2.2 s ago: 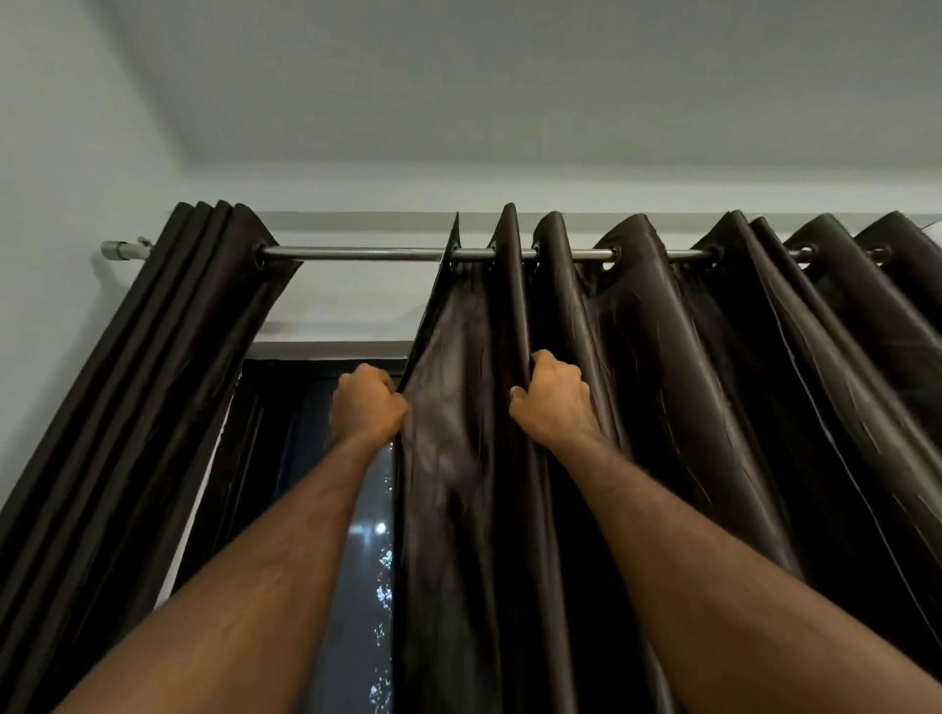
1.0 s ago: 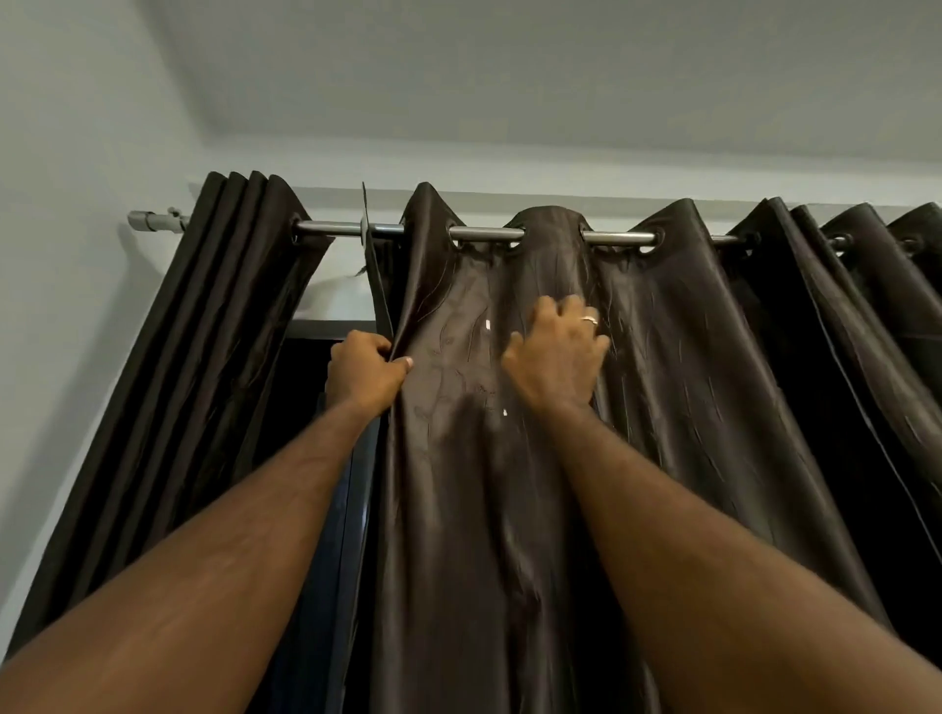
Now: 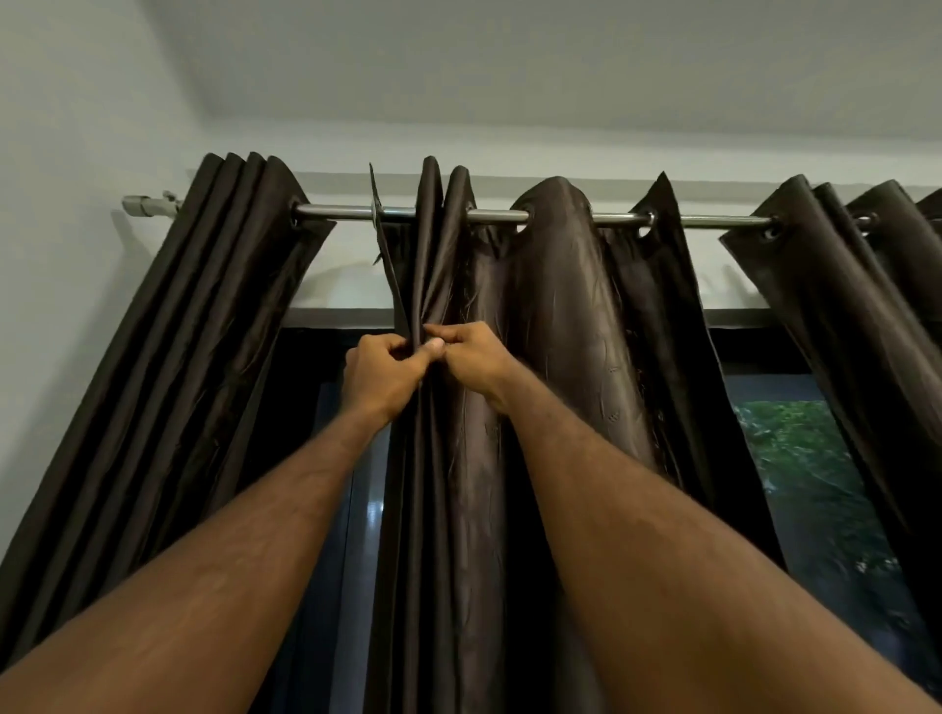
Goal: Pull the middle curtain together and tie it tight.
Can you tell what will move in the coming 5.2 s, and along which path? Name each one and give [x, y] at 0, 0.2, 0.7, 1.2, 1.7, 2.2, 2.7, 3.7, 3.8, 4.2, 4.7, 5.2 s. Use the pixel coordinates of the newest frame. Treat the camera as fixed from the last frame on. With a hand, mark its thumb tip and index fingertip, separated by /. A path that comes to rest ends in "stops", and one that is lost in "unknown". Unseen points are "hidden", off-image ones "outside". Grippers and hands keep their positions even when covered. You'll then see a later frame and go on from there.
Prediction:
dark brown eyelet curtain panel: [530, 397] [526, 432] [510, 422] [452, 434] [452, 438] [375, 452] [391, 624] outside outside outside outside outside
left hand: [433, 340]/[422, 365] [429, 357]/[419, 347] [423, 353]/[426, 338] [446, 358]/[429, 351] [417, 373]/[427, 340] [366, 380]/[380, 348] [360, 519]/[391, 535] outside outside outside outside outside
right hand: [433, 355]/[424, 336] [513, 334]/[501, 326] [518, 336]/[519, 332] [457, 352]/[433, 336] [469, 374]/[501, 343] [383, 351]/[382, 363] [403, 494]/[410, 461] outside outside outside outside outside

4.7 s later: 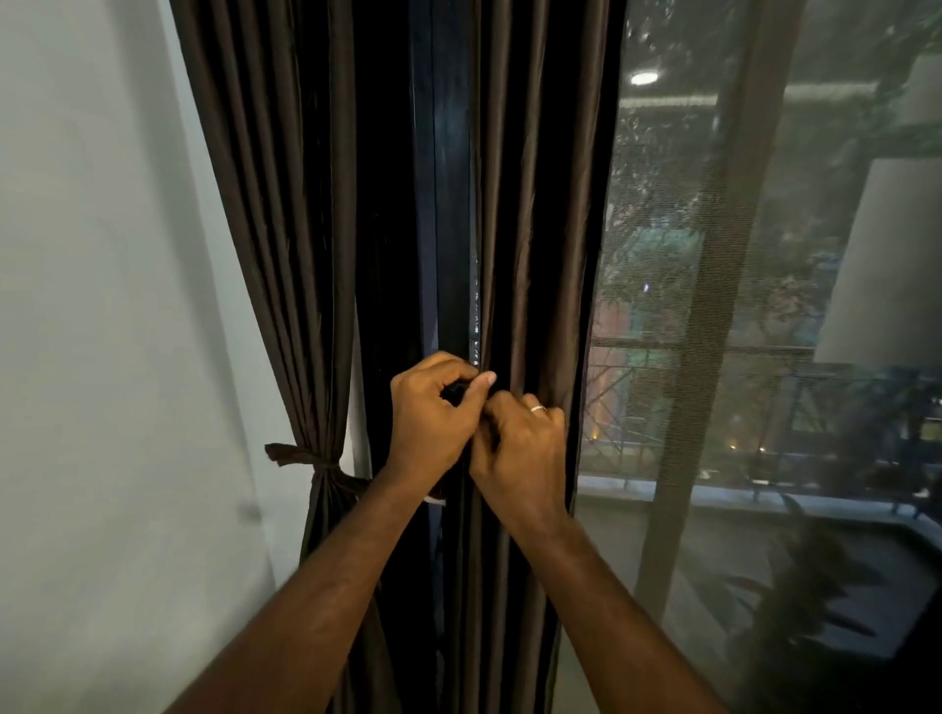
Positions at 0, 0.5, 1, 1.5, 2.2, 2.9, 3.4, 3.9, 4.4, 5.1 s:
dark brown eyelet curtain panel: [530, 339] [521, 347] [517, 349] [508, 349] [534, 346] [537, 356] [514, 347] [535, 335] [520, 323] [535, 334]
left hand: [489, 372]/[483, 384] [459, 376]/[460, 384] [466, 373]/[465, 393] [457, 369]/[452, 379] [479, 379]/[484, 398] [480, 385]/[477, 400] [457, 377]/[452, 389] [444, 357]/[439, 369] [487, 368]/[488, 377] [508, 378]/[503, 392]
right hand: [482, 412]/[482, 416] [513, 421]/[510, 422] [464, 425]/[460, 431] [530, 409]/[567, 388] [492, 433]/[482, 433] [512, 438]/[506, 434] [579, 408]/[577, 392] [636, 400]/[639, 396] [511, 412]/[504, 414] [504, 427]/[493, 406]

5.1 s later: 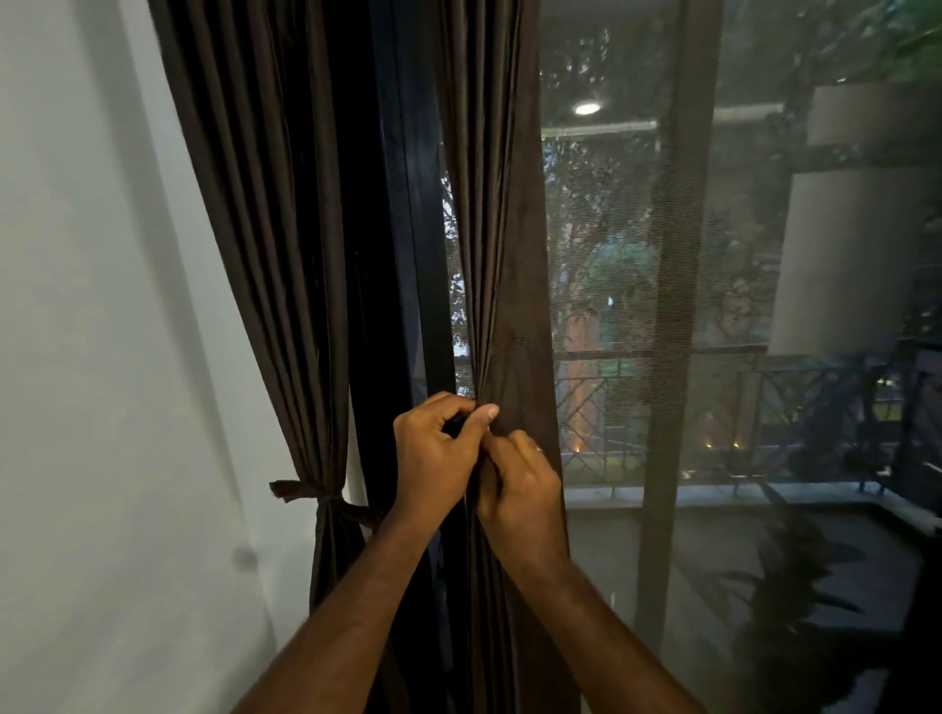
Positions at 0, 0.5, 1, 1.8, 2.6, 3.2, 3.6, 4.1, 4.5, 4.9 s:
dark brown eyelet curtain panel: [509, 361] [517, 347] [525, 354] [518, 355] [522, 349] [519, 337] [508, 344] [516, 346] [518, 342] [506, 358]
left hand: [488, 405]/[484, 419] [494, 399]/[492, 405] [495, 392]/[496, 395] [499, 393]/[497, 398] [505, 393]/[497, 411] [485, 388]/[479, 402] [489, 390]/[484, 411] [496, 390]/[493, 429] [492, 395]/[497, 417] [473, 408]/[488, 426]
right hand: [488, 453]/[476, 433] [554, 406]/[562, 385] [572, 409]/[575, 400] [527, 425]/[524, 404] [498, 444]/[481, 430] [557, 394]/[560, 385] [513, 444]/[507, 413] [495, 445]/[485, 419] [525, 424]/[515, 413] [541, 408]/[550, 394]

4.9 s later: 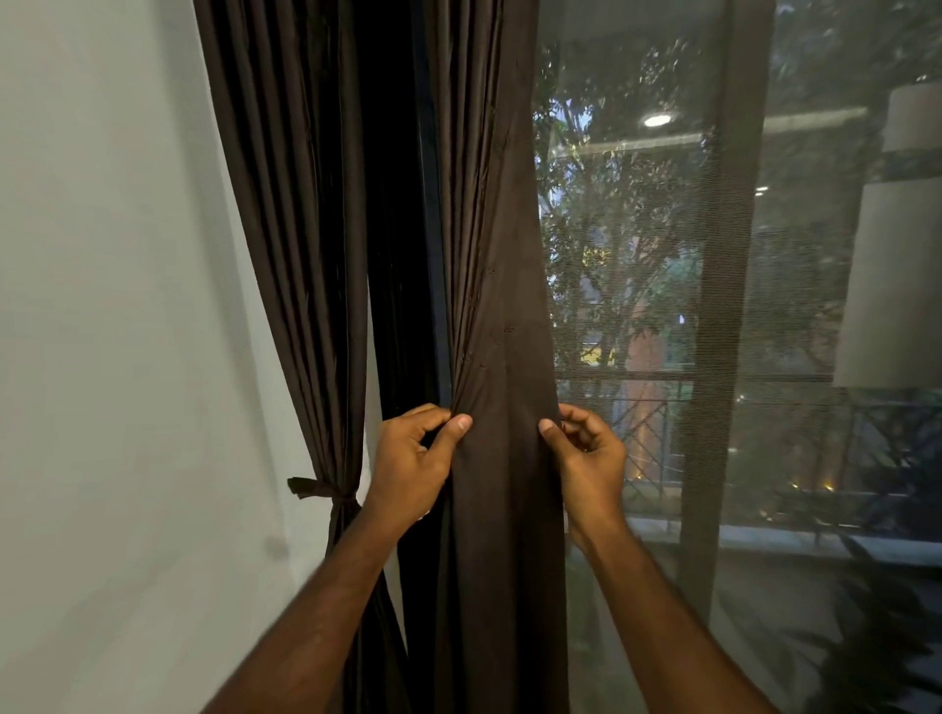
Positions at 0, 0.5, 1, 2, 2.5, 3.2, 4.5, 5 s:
dark brown eyelet curtain panel: [503, 368] [489, 369] [488, 365] [497, 368] [470, 366] [465, 360] [465, 364] [472, 370]
brown fabric tie-back with white ends: [474, 497] [474, 497] [474, 497] [474, 497] [474, 497] hidden [453, 476] [442, 454]
left hand: [463, 417]/[473, 436] [460, 404]/[457, 429] [457, 402]/[463, 437] [459, 409]/[459, 434] [453, 409]/[459, 430] [445, 410]/[449, 426] [479, 415]/[433, 454] [456, 438]/[463, 434]
right hand: [542, 422]/[553, 409] [514, 440]/[511, 430] [472, 451]/[461, 423] [537, 427]/[541, 425] [469, 451]/[455, 448] [463, 456]/[448, 448] [470, 433]/[449, 452] [459, 430]/[442, 443]

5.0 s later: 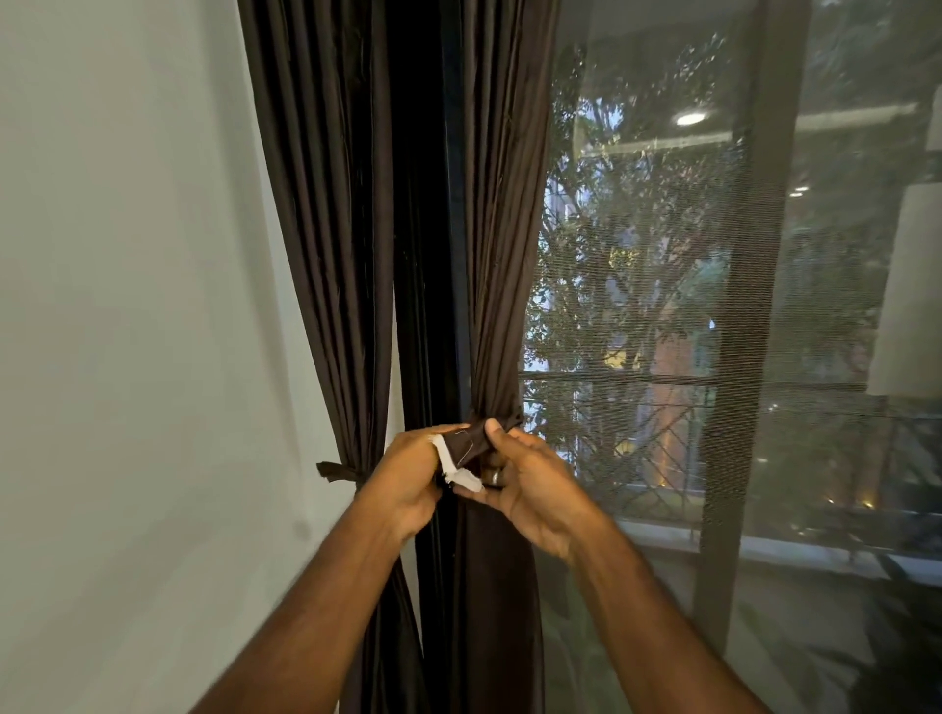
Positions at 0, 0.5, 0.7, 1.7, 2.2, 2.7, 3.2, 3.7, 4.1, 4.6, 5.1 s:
dark brown eyelet curtain panel: [496, 368] [506, 372] [504, 372] [516, 363] [526, 367] [520, 370] [533, 347] stops
brown fabric tie-back with white ends: [468, 445] [484, 443] [488, 427] [515, 410] [516, 439] [512, 429] [525, 402] [532, 402] [518, 388] [529, 376] [582, 414]
left hand: [478, 434]/[486, 431] [482, 451]/[481, 460] [460, 427]/[475, 446] [508, 416]/[499, 446] [517, 447]/[516, 437] [515, 430]/[513, 426] [514, 358]/[523, 383] [512, 392]/[509, 379] [504, 342]/[510, 349] [502, 308]/[510, 318] [563, 345]/[548, 340]
right hand: [482, 427]/[465, 439] [490, 426]/[479, 460] [506, 453]/[493, 447] [524, 439]/[512, 407] [523, 442]/[513, 452] [501, 441]/[507, 455] [537, 416]/[540, 452] [560, 446]/[547, 457] [530, 399]/[546, 439] [544, 403]/[564, 435] [605, 389]/[613, 404]

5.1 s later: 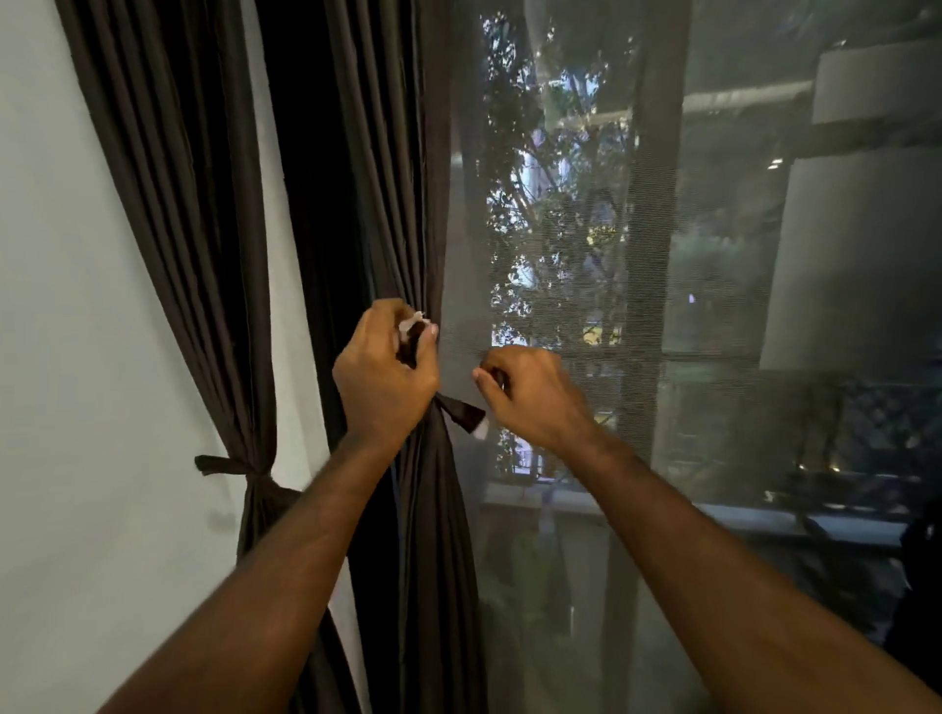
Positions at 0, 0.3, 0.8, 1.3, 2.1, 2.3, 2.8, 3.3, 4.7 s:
brown fabric tie-back with white ends: [440, 397] [426, 365] hidden hidden hidden hidden hidden hidden hidden
dark brown eyelet curtain panel: [921, 604] [921, 604] [921, 604] hidden outside outside hidden hidden outside
left hand: [426, 327]/[410, 322] [562, 313]/[549, 329] outside/[924, 3] outside outside outside outside outside outside
right hand: [478, 370]/[488, 385] [609, 333]/[610, 331] outside outside outside outside outside unknown

